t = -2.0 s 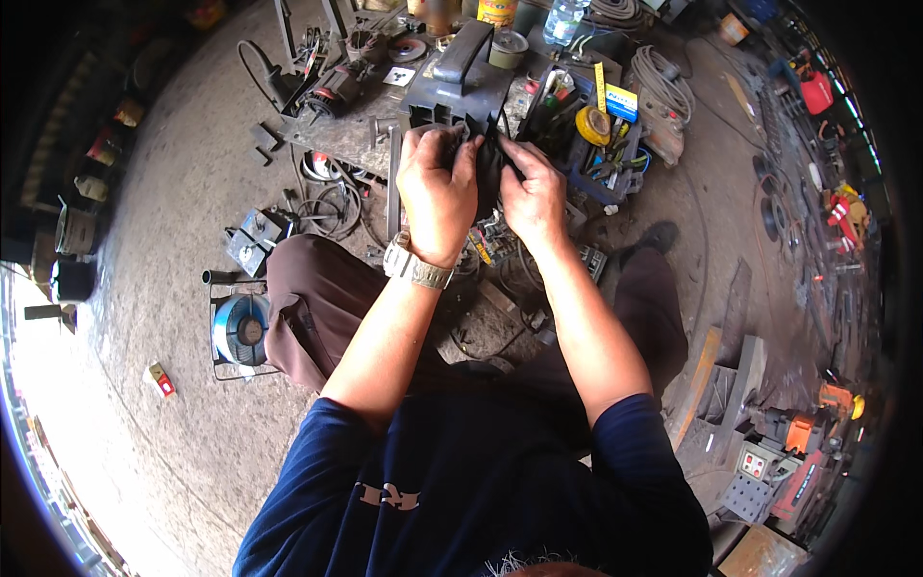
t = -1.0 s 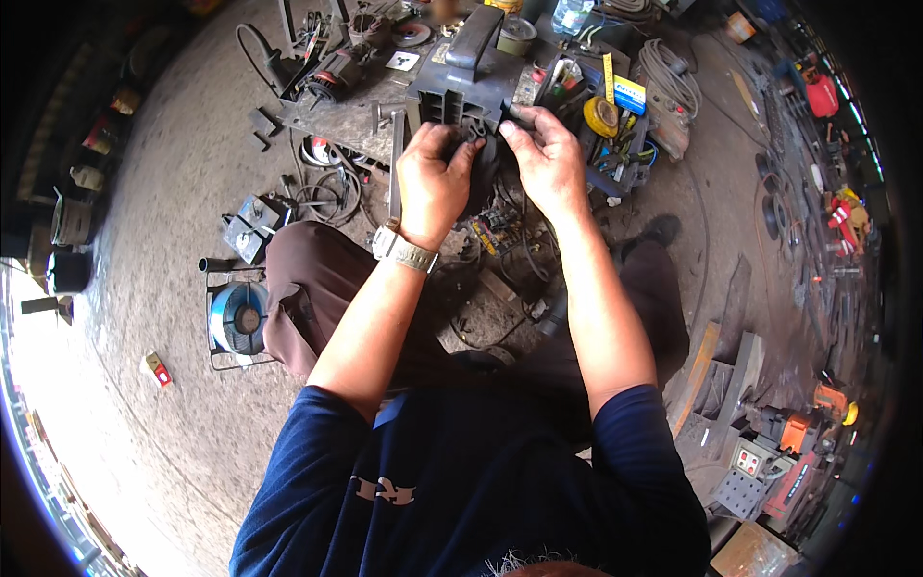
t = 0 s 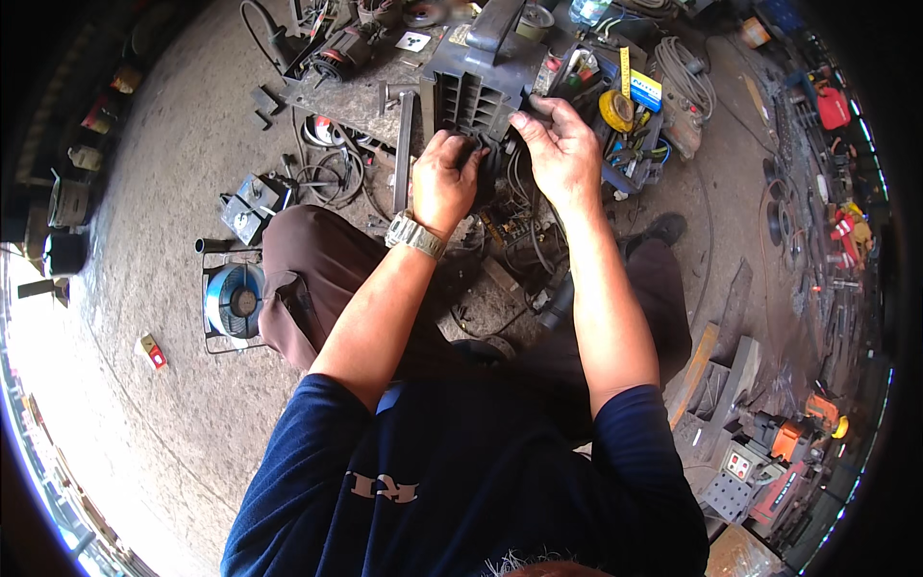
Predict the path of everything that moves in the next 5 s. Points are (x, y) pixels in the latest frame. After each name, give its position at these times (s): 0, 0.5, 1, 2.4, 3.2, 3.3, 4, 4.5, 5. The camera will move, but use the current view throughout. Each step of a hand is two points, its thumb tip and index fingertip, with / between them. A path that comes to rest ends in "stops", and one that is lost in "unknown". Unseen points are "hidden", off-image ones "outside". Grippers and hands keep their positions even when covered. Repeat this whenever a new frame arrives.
dark gray cloth rag: (483, 166) (474, 186) (463, 194) (481, 182) (485, 151) (487, 151) (475, 163) (454, 218) (467, 220)
left hand: (482, 151)/(472, 146) (476, 165)/(467, 164) (453, 173)/(437, 168) (480, 166)/(466, 163) (491, 143)/(474, 135) (493, 141)/(474, 131) (479, 137)/(461, 120) (448, 194)/(454, 183) (474, 192)/(470, 166)
right hand: (514, 116)/(527, 101) (513, 112)/(526, 98) (514, 110)/(529, 94) (517, 112)/(533, 97) (514, 114)/(531, 99) (514, 114)/(529, 100) (528, 129)/(535, 111) (546, 182)/(547, 166) (533, 185)/(535, 171)

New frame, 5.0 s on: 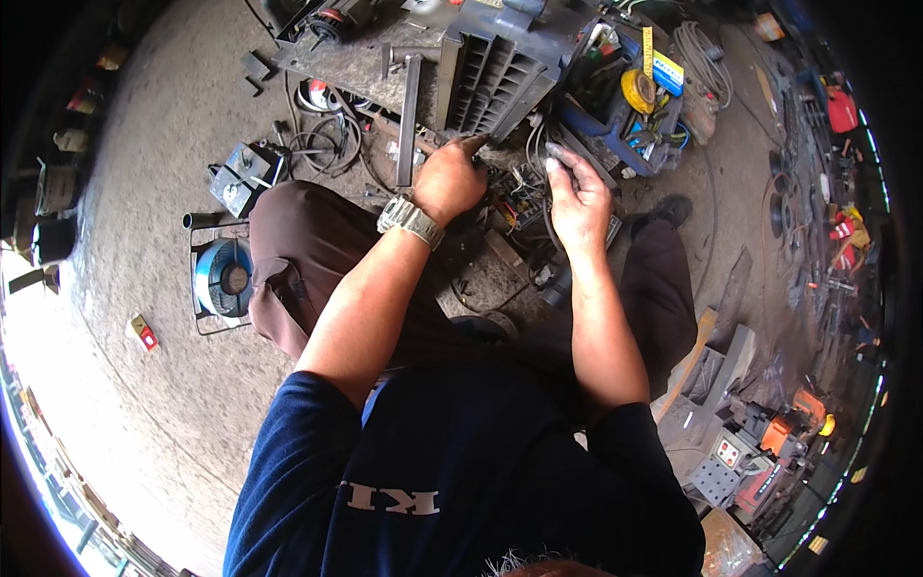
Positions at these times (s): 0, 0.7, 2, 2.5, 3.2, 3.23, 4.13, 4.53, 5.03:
dark gray cloth rag: (476, 195) (488, 144) (466, 186) (577, 245) (631, 235) (642, 243) (663, 219) (679, 190) (673, 172)
thin flat metal strip: hidden hidden (481, 106) (643, 168) (728, 234) (727, 230) (661, 235) (671, 228) (668, 237)
left hand: (485, 165)/(481, 137) (491, 146)/(484, 135) (476, 188)/(467, 180) (590, 261)/(589, 256) (629, 194)/(647, 211) (642, 209)/(655, 218) (693, 192)/(687, 208) (697, 163)/(696, 176) (700, 136)/(704, 151)
right hand: (550, 163)/(553, 147) (547, 137)/(554, 125) (521, 232)/(523, 211) (576, 288)/(572, 287) (676, 285)/(663, 277) (674, 284)/(663, 277) (655, 255)/(642, 251) (647, 291)/(636, 291) (634, 326)/(629, 329)

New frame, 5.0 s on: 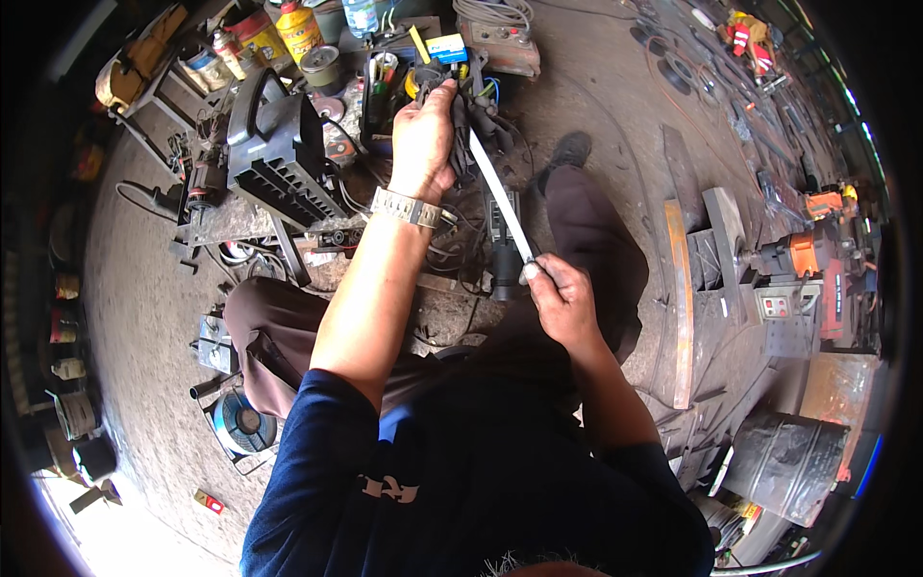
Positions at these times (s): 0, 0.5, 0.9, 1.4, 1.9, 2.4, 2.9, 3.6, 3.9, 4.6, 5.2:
dark gray cloth rag: (456, 130) (431, 133) (477, 173) (471, 178) (454, 186) (451, 203) (507, 212) (458, 282) (429, 318) (295, 218) (318, 187)
thin flat metal strip: (490, 180) (512, 179) (477, 174) (464, 146) (454, 123) (437, 120) (537, 170) (546, 120) (485, 164) (417, 197) (338, 126)
left hand: (452, 83)/(466, 90) (395, 93)/(427, 91) (463, 134)/(485, 135) (481, 164)/(487, 161) (461, 192)/(458, 196) (462, 188)/(453, 186) (516, 240)/(519, 237) (463, 289)/(457, 284) (456, 258)/(445, 276) (294, 216)/(282, 216) (316, 188)/(304, 175)
right hand: (529, 272)/(529, 277) (546, 282)/(540, 292) (517, 270)/(517, 275) (492, 252)/(496, 261) (493, 199)/(481, 189) (471, 250)/(480, 236) (538, 183)/(518, 178) (564, 93)/(543, 91) (481, 165)/(470, 164) (417, 221)/(412, 226) (330, 155)/(347, 161)

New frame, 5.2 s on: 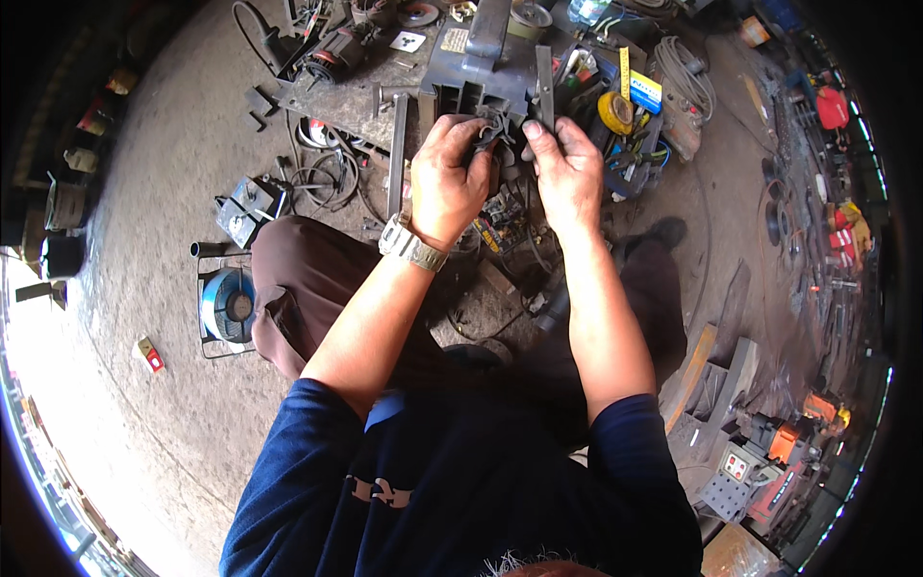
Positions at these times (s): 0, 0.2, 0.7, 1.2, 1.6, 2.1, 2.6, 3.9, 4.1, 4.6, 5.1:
dark gray cloth rag: (490, 144) (484, 156) (472, 181) (472, 182) (472, 177) (492, 162) (478, 172) (462, 181) (477, 171) (480, 161) (494, 157)
thin flat metal strip: (547, 101) (549, 97) (546, 94) (528, 77) (522, 84) (510, 77) stops
left hand: (487, 143)/(484, 123) (478, 160)/(477, 140) (463, 182)/(465, 172) (470, 186)/(468, 176) (469, 174)/(466, 164) (498, 154)/(476, 151) (483, 173)/(469, 163) (470, 179)/(457, 174) (485, 173)/(471, 165) (494, 154)/(473, 151) (498, 146)/(486, 139)
right hand: (523, 123)/(530, 138) (520, 119)/(529, 131) (518, 116)/(528, 123) (521, 111)/(535, 89) (524, 106)/(525, 83) (521, 98)/(525, 88) stops

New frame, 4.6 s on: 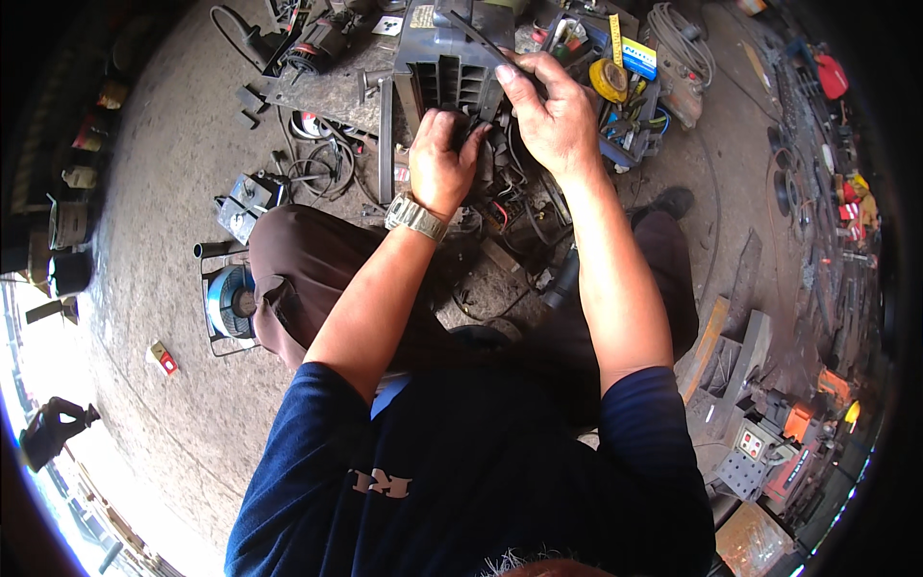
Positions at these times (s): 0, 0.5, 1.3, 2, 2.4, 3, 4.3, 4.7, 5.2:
dark gray cloth rag: (470, 138) (481, 133) (487, 126) (483, 128) (470, 155) (470, 164) (473, 163) (471, 156) (418, 145)
thin flat metal strip: (490, 46) (494, 49) (489, 46) (495, 47) (501, 42) (506, 48) (511, 48) (512, 49) (503, 44)
left hand: (483, 130)/(462, 128) (485, 121)/(471, 115) (487, 121)/(477, 114) (479, 122)/(475, 107) (471, 149)/(466, 143) (467, 158)/(466, 155) (481, 162)/(466, 160) (477, 156)/(465, 154) (417, 148)/(405, 129)

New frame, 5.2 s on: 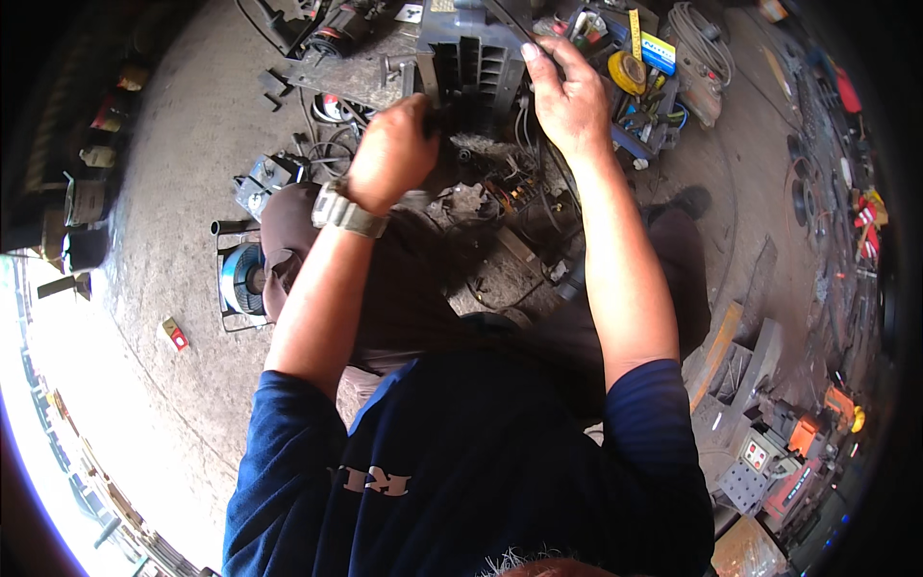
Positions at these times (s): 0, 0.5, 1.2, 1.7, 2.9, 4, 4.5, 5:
dark gray cloth rag: (436, 127) (385, 31) (396, 65) stops
thin flat metal strip: (519, 29) (629, 107) (595, 164) (569, 122) (604, 168) (568, 138) (569, 139) (562, 138)
left hand: (435, 129)/(424, 111) (375, 18)/(358, 11) (376, 53)/(361, 48) (523, 182)/(522, 157) (565, 253)/(567, 222) (517, 192)/(508, 181) (511, 180)/(509, 174) (456, 159)/(468, 144)
right hand: (523, 48)/(528, 39) (618, 119)/(610, 105) (601, 153)/(591, 140) (560, 127)/(551, 116) (617, 192)/(609, 183) (573, 137)/(560, 123) (581, 128)/(578, 122) (618, 112)/(612, 98)

